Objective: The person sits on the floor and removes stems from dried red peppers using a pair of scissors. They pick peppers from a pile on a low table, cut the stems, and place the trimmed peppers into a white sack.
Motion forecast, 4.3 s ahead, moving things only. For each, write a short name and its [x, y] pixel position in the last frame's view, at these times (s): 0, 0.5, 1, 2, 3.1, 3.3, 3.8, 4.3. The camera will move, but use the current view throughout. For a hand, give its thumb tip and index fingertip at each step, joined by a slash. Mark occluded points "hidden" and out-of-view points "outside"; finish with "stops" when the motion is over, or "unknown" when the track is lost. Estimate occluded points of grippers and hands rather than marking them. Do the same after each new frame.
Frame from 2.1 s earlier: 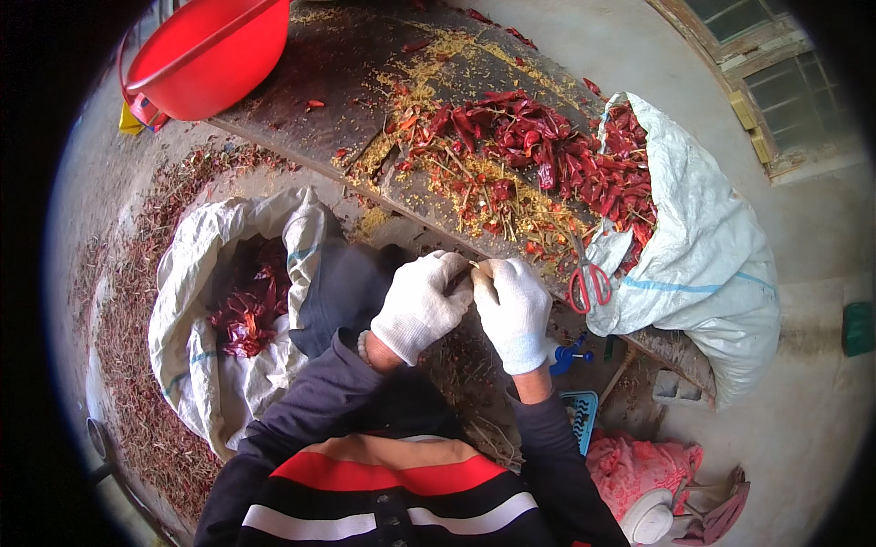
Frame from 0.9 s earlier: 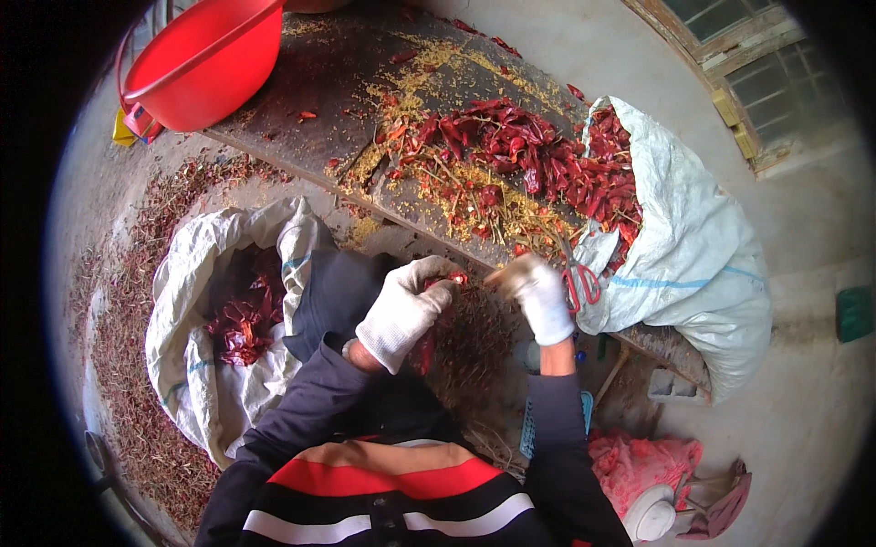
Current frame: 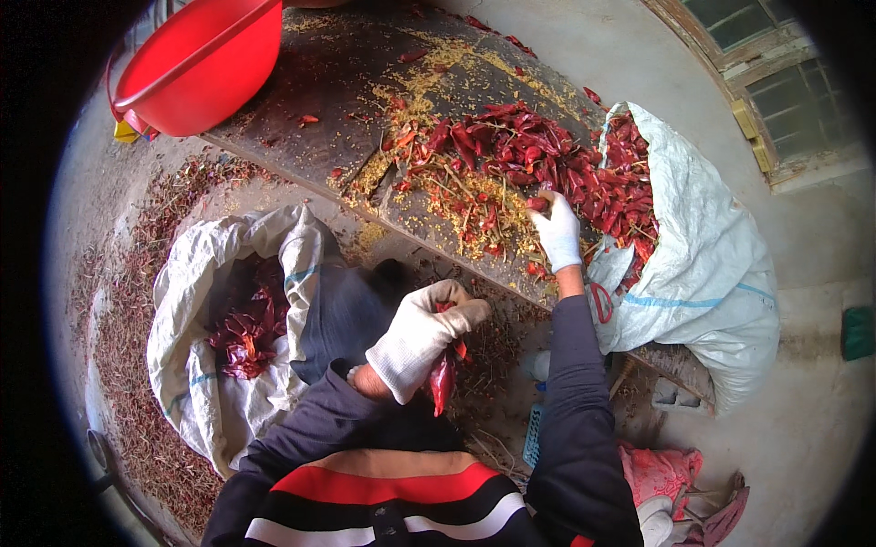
bunch of dried red peppers: [443, 372] [439, 360] [433, 370] [451, 326] [434, 366] stops
dried red pepper: [538, 204] [493, 264] [461, 295] [464, 323] [459, 309] [456, 297] [456, 307] hidden
left hand: [482, 308]/[466, 321] [467, 285]/[466, 283] [470, 307]/[479, 301] [465, 337]/[454, 322] [475, 326]/[468, 317] [469, 309]/[465, 303] [466, 318]/[478, 293] [469, 292]/[456, 305]
right hand: [530, 210]/[537, 194] [501, 254]/[486, 259] [460, 302]/[461, 295] [479, 315]/[484, 316] [503, 309]/[497, 306] [515, 280]/[521, 278] [544, 197]/[542, 184] [543, 209]/[549, 200]

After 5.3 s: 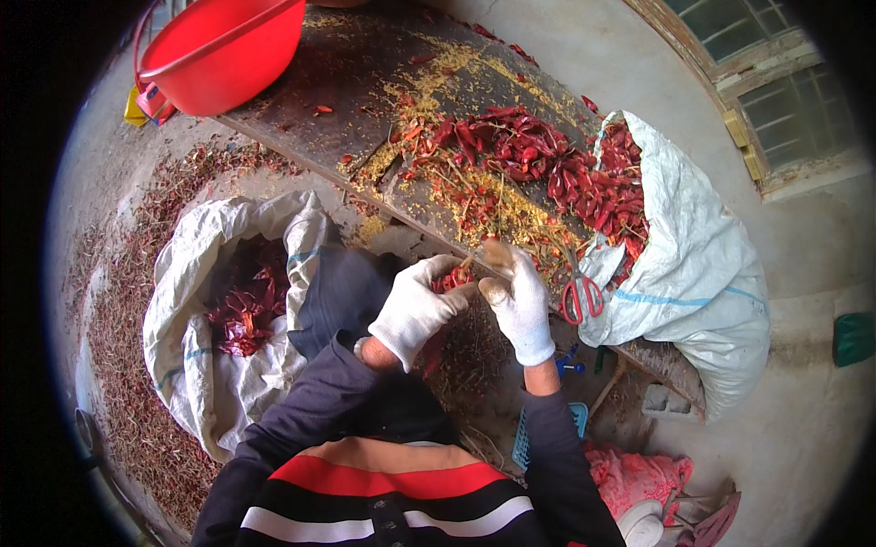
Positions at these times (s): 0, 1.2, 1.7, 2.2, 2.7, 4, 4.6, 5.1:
bunch of dried red peppers: [433, 342] [463, 308] [440, 341] [437, 342] [438, 341] [425, 354] [457, 312] [431, 345]
dried red pepper: [457, 276] [471, 304] hidden hidden hidden hidden hidden hidden
dried red pepper: hidden hidden hidden [527, 162] [494, 237] [447, 289] [471, 305] [457, 275]
left hand: [474, 293]/[466, 271] [468, 315]/[470, 300] [469, 306]/[472, 302] [466, 295]/[475, 285] [471, 275]/[463, 284] [464, 301]/[457, 294] [464, 314]/[460, 304] [472, 290]/[470, 285]
right hand: [478, 279]/[490, 247] [522, 262]/[503, 268] [514, 224]/[516, 224] [518, 185]/[521, 177] [490, 239]/[493, 246] [465, 288]/[469, 285] [484, 288]/[479, 294] [485, 301]/[487, 289]

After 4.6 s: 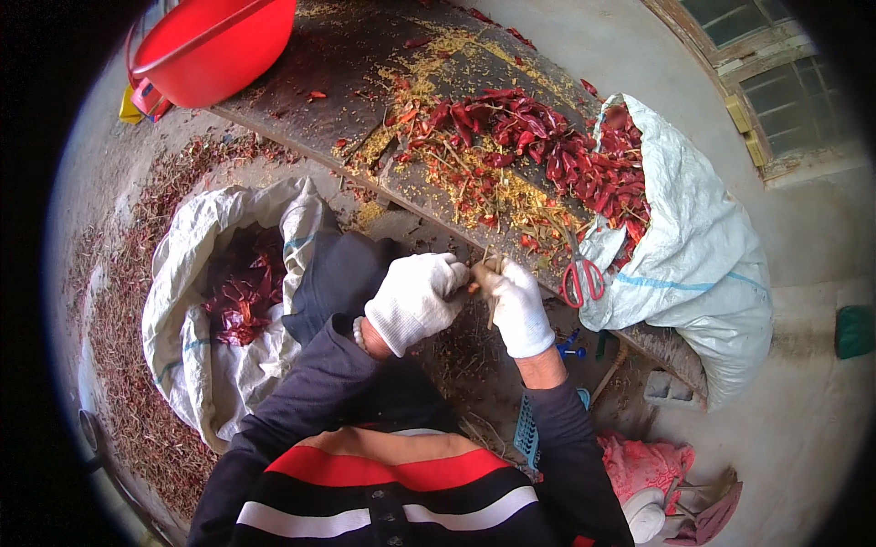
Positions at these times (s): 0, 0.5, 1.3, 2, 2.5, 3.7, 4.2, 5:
bunch of dried red peppers: [454, 294] [427, 328] [433, 326] [426, 331] [419, 340] [431, 323] stops
dried red pepper: [468, 287] [454, 256] hidden hidden hidden hidden hidden hidden
dried red pepper: hidden hidden [510, 168] [440, 249] [449, 266] [456, 254] hidden hidden
dried red pepper: hidden hidden hidden hidden hidden hidden [501, 151] [455, 240]
left hand: [462, 296]/[457, 286] [469, 271]/[467, 267] [463, 274]/[469, 267] [460, 254]/[459, 249] [468, 284]/[464, 274] [471, 266]/[464, 275] [465, 275]/[460, 270] [466, 251]/[463, 235]
right hand: [482, 270]/[476, 276] [484, 284]/[485, 272] [505, 176]/[513, 169] [461, 277]/[461, 264] [455, 275]/[456, 250] [477, 144]/[486, 142] [498, 161]/[501, 152] [485, 276]/[480, 239]

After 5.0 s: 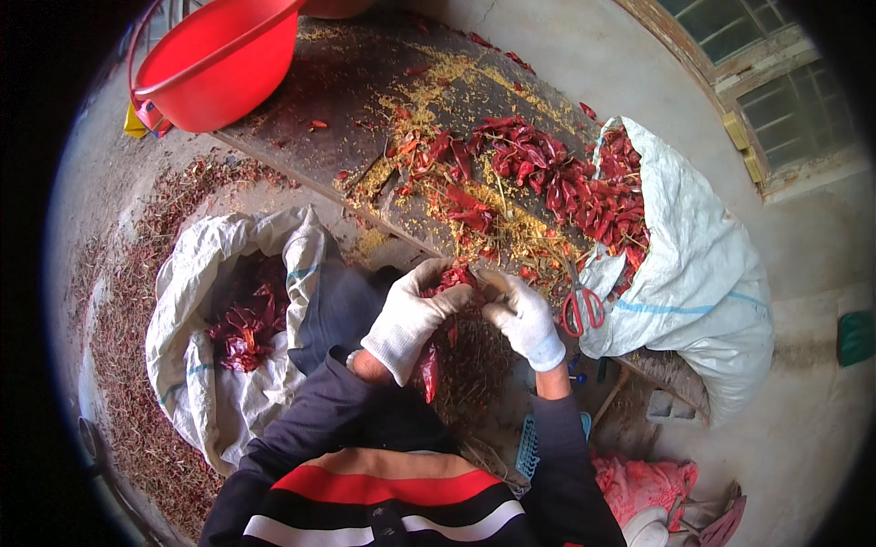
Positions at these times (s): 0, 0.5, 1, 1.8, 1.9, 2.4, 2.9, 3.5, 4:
dried red pepper: [456, 276] [455, 290] [456, 299] [466, 301] [468, 303] [466, 299] [450, 283] hidden hidden
dried red pepper: hidden hidden hidden hidden hidden [541, 192] [503, 243] [468, 290] [469, 286]
left hand: [467, 289]/[464, 271] [470, 303]/[463, 282] [465, 312]/[468, 295] [469, 321]/[470, 310] [468, 321]/[469, 310] [469, 315]/[467, 308] [461, 298]/[456, 286] [476, 315]/[470, 275] [465, 307]/[467, 290]
right hand: [485, 311]/[481, 275] [483, 324]/[478, 312] [458, 301]/[463, 279] [482, 269]/[490, 271] [480, 242]/[486, 239] [533, 194]/[535, 193] [502, 249]/[489, 236] [468, 279]/[453, 274] [492, 289]/[490, 270]

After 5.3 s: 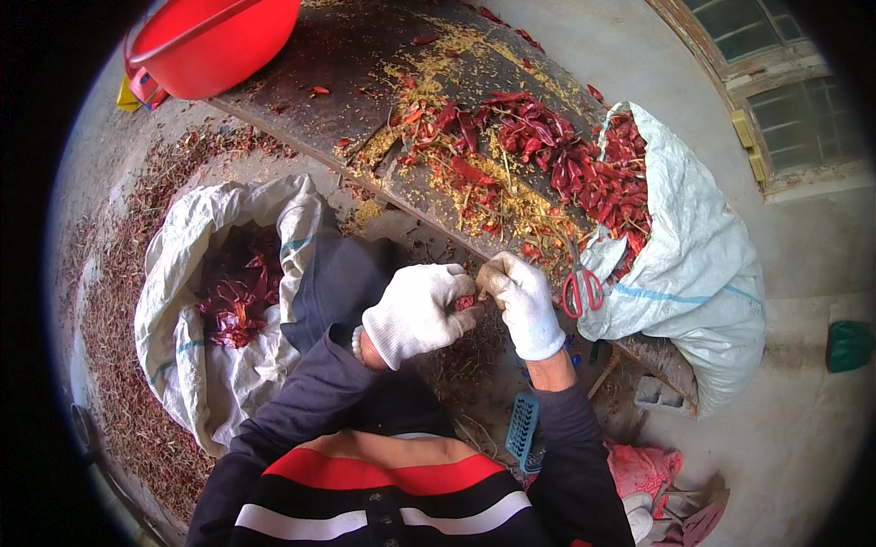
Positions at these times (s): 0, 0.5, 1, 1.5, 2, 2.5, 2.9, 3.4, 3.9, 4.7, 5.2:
bunch of dried red peppers: [461, 304] [468, 303] [464, 299] [438, 325] [247, 284] [240, 301] stops
dried red pepper: [468, 301] [477, 299] [476, 292] [461, 264] hidden hidden hidden hidden hidden hidden hidden
dried red pepper: hidden hidden hidden hidden hidden hidden [490, 161] [442, 255] [379, 329] [397, 379] [394, 324]
left hand: [473, 315]/[465, 303] [477, 314]/[473, 297] [480, 308]/[465, 298] [470, 278]/[470, 279] [229, 256]/[233, 249] [237, 265]/[236, 259] [304, 272]/[307, 263] [388, 323]/[381, 258] [381, 381]/[374, 331] [392, 416]/[407, 399] [405, 348]/[402, 320]
right hand: [483, 271]/[478, 282] [499, 250]/[501, 255] [497, 173]/[505, 177] [511, 173]/[508, 172] [517, 204]/[511, 201] [488, 217]/[495, 217] [497, 166]/[496, 163] [452, 258]/[440, 236] [367, 343]/[365, 316] [371, 331]/[369, 315] [395, 288]/[395, 282]

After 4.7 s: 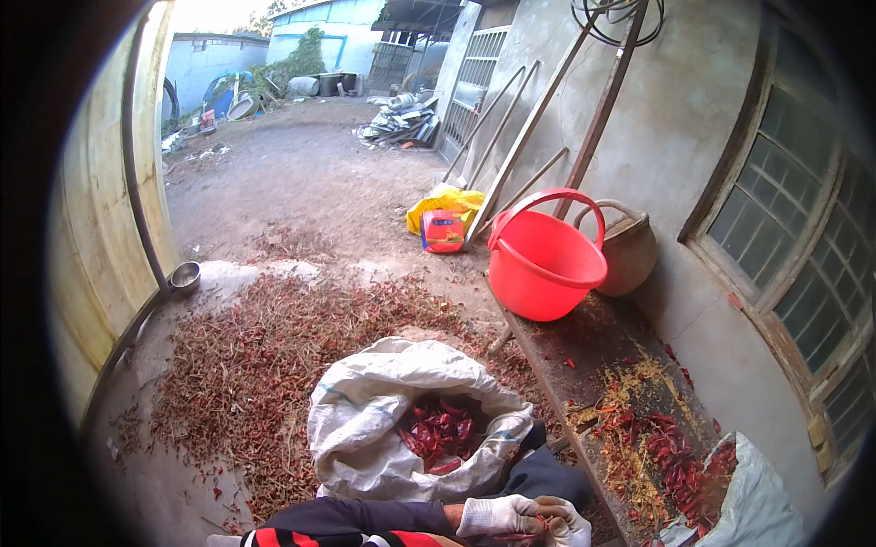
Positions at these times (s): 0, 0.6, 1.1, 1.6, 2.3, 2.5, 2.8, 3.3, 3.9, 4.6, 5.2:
dried red pepper: [542, 524] [543, 506] [547, 506] [551, 506] [568, 502] [564, 503] [562, 504] hidden hidden hidden hidden
dried red pepper: hidden hidden hidden hidden hidden hidden [633, 428] [593, 463] [594, 491] [592, 499] [565, 519]
left hand: [543, 529]/[547, 532] [543, 521]/[544, 511] [539, 512]/[544, 507] [542, 514]/[546, 510] [594, 474]/[594, 476] [592, 477]/[591, 479] [590, 478]/[589, 481] [593, 465]/[590, 457] [599, 496]/[599, 492] [592, 504]/[592, 499] [554, 521]/[560, 515]
right hand: [541, 496]/[541, 490] [561, 486]/[561, 486] [557, 488]/[556, 490] [569, 503]/[556, 508] [619, 436]/[627, 437] [619, 436]/[627, 438] [632, 438]/[632, 440] [597, 479]/[600, 479] [598, 486]/[599, 489] [599, 500]/[601, 500] [577, 515]/[574, 521]

